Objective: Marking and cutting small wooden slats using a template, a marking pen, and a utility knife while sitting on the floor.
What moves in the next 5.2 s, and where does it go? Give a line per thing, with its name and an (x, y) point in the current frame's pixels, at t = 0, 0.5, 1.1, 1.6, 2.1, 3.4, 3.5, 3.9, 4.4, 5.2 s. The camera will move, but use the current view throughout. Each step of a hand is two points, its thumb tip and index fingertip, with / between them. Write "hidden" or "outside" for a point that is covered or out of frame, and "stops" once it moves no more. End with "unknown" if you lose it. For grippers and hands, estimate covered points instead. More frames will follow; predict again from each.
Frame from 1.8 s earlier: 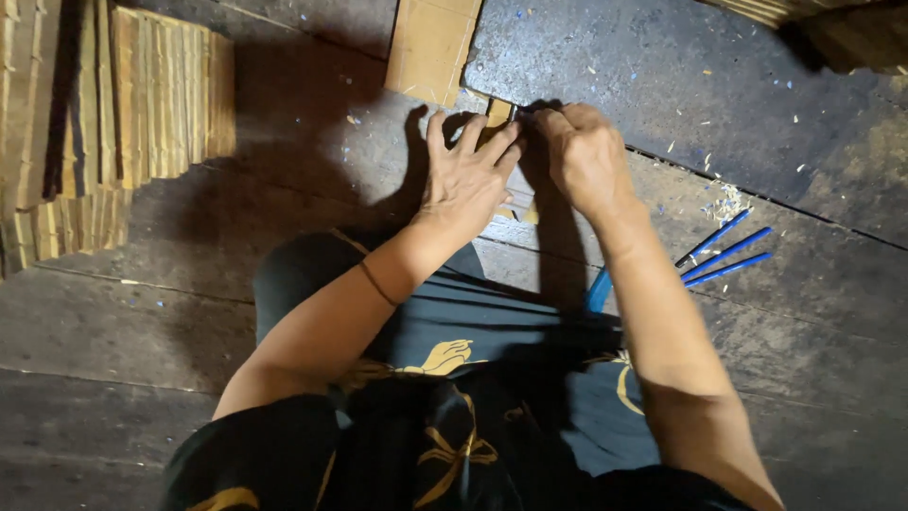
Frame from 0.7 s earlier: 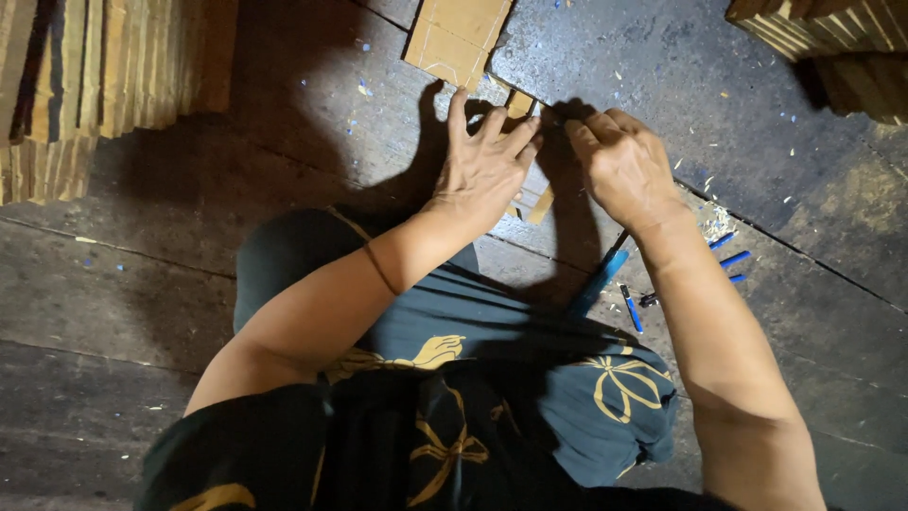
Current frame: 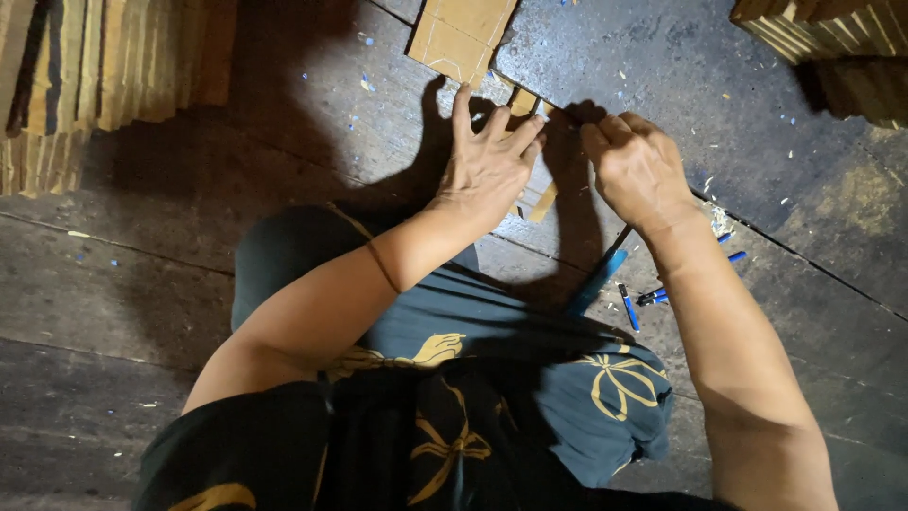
grey notched template: (533, 182) (537, 180) (538, 177) (538, 171) (589, 205) (604, 237) (604, 236) stops
blue marking pencil: hidden hidden hidden (609, 134) (620, 227) (634, 256) stops
narrow marked wooden slat: (463, 28) (463, 28) (463, 28) (463, 28) (463, 28) (463, 28) (463, 28) (488, 21) outside outside
wide wooden slat: (529, 159) (529, 159) (529, 159) (529, 159) (541, 162) (391, 42) (371, 37) outside stops
left hand: (473, 185)/(530, 145) (466, 179)/(536, 138) (476, 172)/(522, 150) (496, 185)/(539, 141) (496, 155)/(510, 110) (459, 115)/outside (455, 98)/outside (443, 110)/outside (526, 107)/outside (467, 86)/outside
right hand: (607, 143)/(590, 137) (613, 135)/(594, 136) (616, 136)/(598, 139) (618, 162)/(591, 136) (557, 220)/(607, 218) (574, 240)/(631, 245) (573, 240)/(629, 244) stops

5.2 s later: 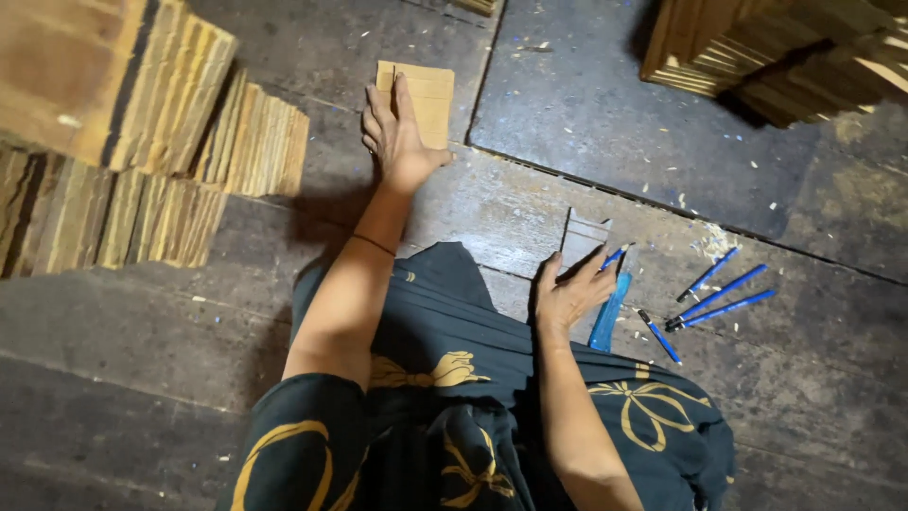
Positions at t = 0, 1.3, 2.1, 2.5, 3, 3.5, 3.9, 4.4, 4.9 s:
grey notched template: (583, 244) hidden (582, 256) (582, 256) (582, 256) (585, 249) (524, 216) (517, 208) (517, 210)
blue marking pencil: (613, 258) outside (746, 211) (655, 258) (555, 249) (617, 266) (561, 231) (552, 235) (561, 235)
narrow marked wooden slat: (423, 108) (450, 105) stops
wide wooden slat: hidden hidden hidden (606, 202) (515, 207) stops
left hand: (453, 158)/(397, 77) (488, 172)/(484, 149) (477, 156)/(468, 135) (496, 167)/(498, 159) (500, 226)/(489, 163) (495, 256)/(501, 160) (485, 206)/(485, 152) (499, 219)/(501, 176) (505, 223)/(505, 174)
right hand: (560, 256)/(606, 248) outside unknown

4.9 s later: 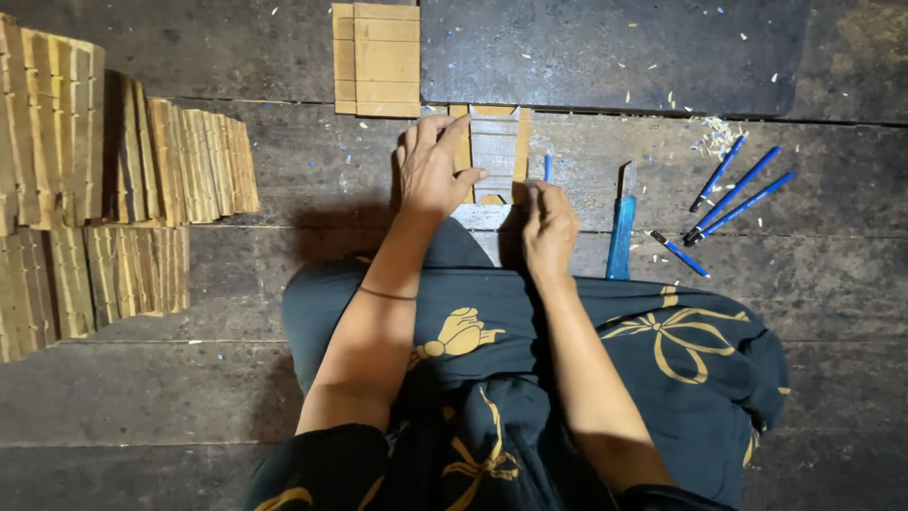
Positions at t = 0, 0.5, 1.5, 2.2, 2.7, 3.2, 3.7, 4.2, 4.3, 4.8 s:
blue marking pencil: (548, 170) (532, 134) (528, 133) (515, 229) hidden hidden hidden (502, 114) (488, 113) (479, 107)
left hand: (484, 175)/(469, 121) (493, 198)/(494, 144) (492, 195)/(494, 144) (493, 174)/(493, 144) (490, 138)/(492, 29) (483, 130)/(499, 2) (490, 139)/(499, 10) (488, 191)/(485, 141) stops
right hand: (533, 191)/(529, 180) (535, 144)/(535, 141) (538, 145)/(534, 145) (526, 260)/(522, 230) (471, 197)/(468, 172) (454, 158)/(457, 155) (493, 255)/(489, 240) (513, 120)/(510, 115) (502, 114)/(499, 111) (492, 114)/(488, 112)

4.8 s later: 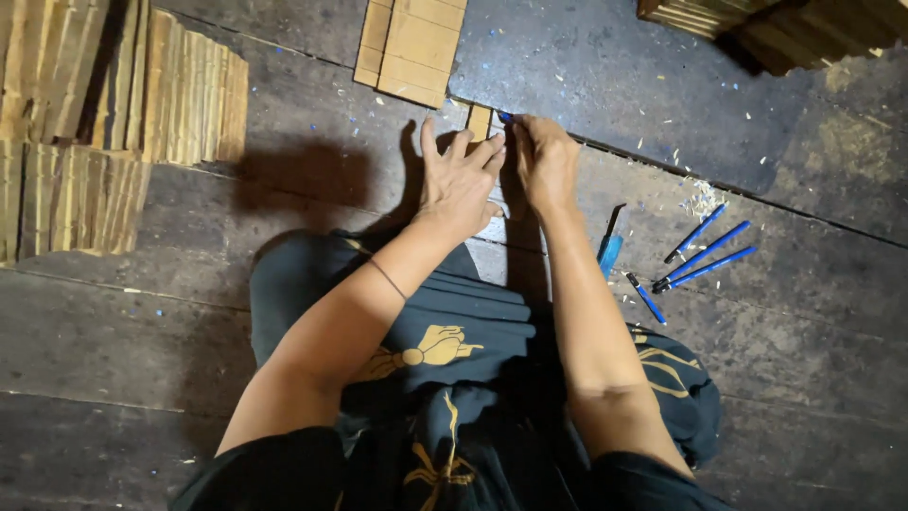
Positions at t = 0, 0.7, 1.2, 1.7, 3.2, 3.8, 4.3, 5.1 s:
blue marking pencil: (506, 118) hidden hidden hidden hidden (501, 221) (464, 231) (504, 218)
left hand: (499, 209)/(500, 152) (502, 210)/(490, 169) (500, 207)/(492, 161) (492, 204)/(495, 162) (494, 201)/(490, 175) (477, 178)/(498, 160) (487, 180)/(502, 152) (481, 181)/(503, 153)
right hand: (518, 129)/(515, 126) (526, 123)/(516, 120) (545, 130)/(529, 122) (552, 129)/(544, 129) (548, 140)/(548, 137) (506, 240)/(509, 223) (479, 249)/(475, 245) (506, 241)/(510, 228)

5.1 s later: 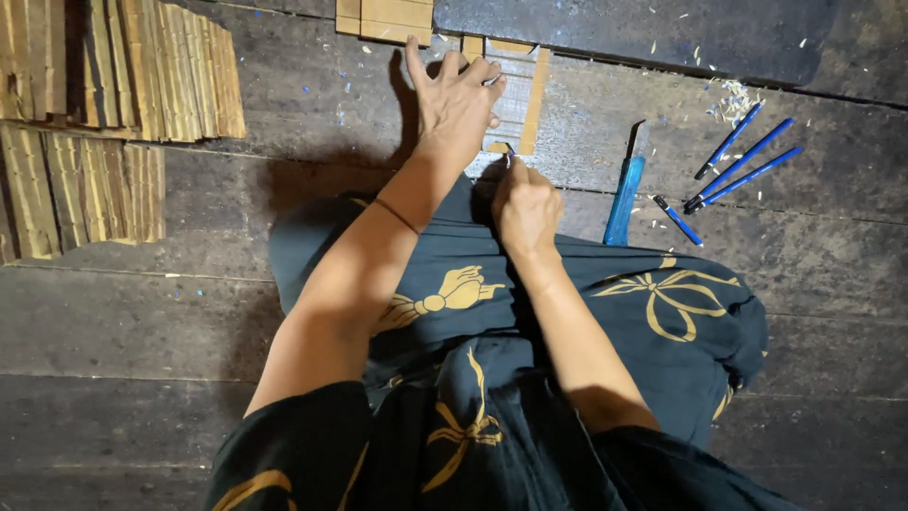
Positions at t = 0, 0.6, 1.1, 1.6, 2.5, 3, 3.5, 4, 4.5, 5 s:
grey notched template: (509, 98) (529, 100) (597, 132) (597, 132) (597, 132) (597, 132) (597, 132) (610, 109) (603, 95) (610, 117)
blue marking pencil: (509, 158) (582, 115) (593, 122) (557, 96) outside (485, 11) (663, 139) (674, 117) (663, 94) (689, 175)
narrow marked wooden slat: (397, 18) (397, 18) (397, 18) outside outside outside outside stops
wide wooden slat: (502, 95) (499, 99) (503, 100) (497, 99) outside outside stops
left hand: (481, 122)/(499, 87) (446, 88)/(463, 52) (415, 61)/(403, 10) (428, 26)/outside outside (429, 4)/outside outside (259, 257)/(221, 246) (286, 251)/(233, 223) (271, 245)/(246, 229)
right hand: (515, 181)/(517, 167) (518, 142)/(580, 113) (520, 150)/(590, 125) (451, 142)/(553, 95) (375, 60)/outside (435, 67)/(481, 17) (573, 159)/(655, 139) (594, 130)/(667, 119) (585, 104)/(655, 95) (627, 160)/(685, 170)

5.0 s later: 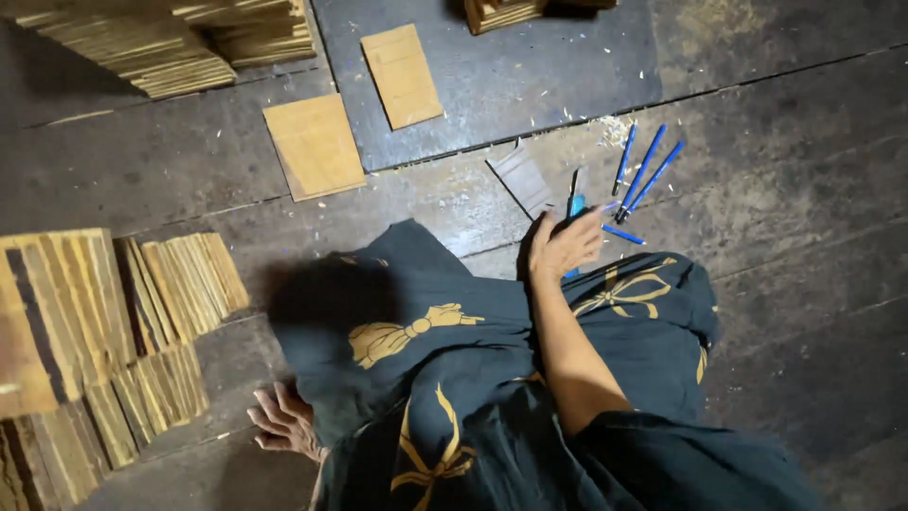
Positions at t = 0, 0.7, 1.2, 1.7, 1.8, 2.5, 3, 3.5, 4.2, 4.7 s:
grey notched template: (522, 180) (522, 180) (522, 180) (522, 180) (522, 180) (522, 180) (528, 182) (505, 196) (506, 196) (475, 195)
blue marking pencil: (607, 209) (679, 59) outside outside outside (475, 213) (573, 172) (535, 190) (539, 192) (506, 188)
narrow plain wooden slat: hidden hidden hidden hidden outside (438, 207) (451, 207) (452, 208) (453, 208) (445, 207)
left hand: (300, 381)/(278, 376) (240, 408)/(240, 388) (352, 197)/(355, 189) (450, 294)/(437, 274) (450, 295)/(434, 275) (440, 269)/(435, 265) (439, 249)/(426, 209) stops
right hand: (556, 212)/(603, 205) (585, 99)/(671, 69) outside outside outside (435, 252)/(478, 213) (519, 218)/(564, 173) (513, 212)/(538, 188) (501, 232)/(536, 192) (464, 232)/(504, 191)

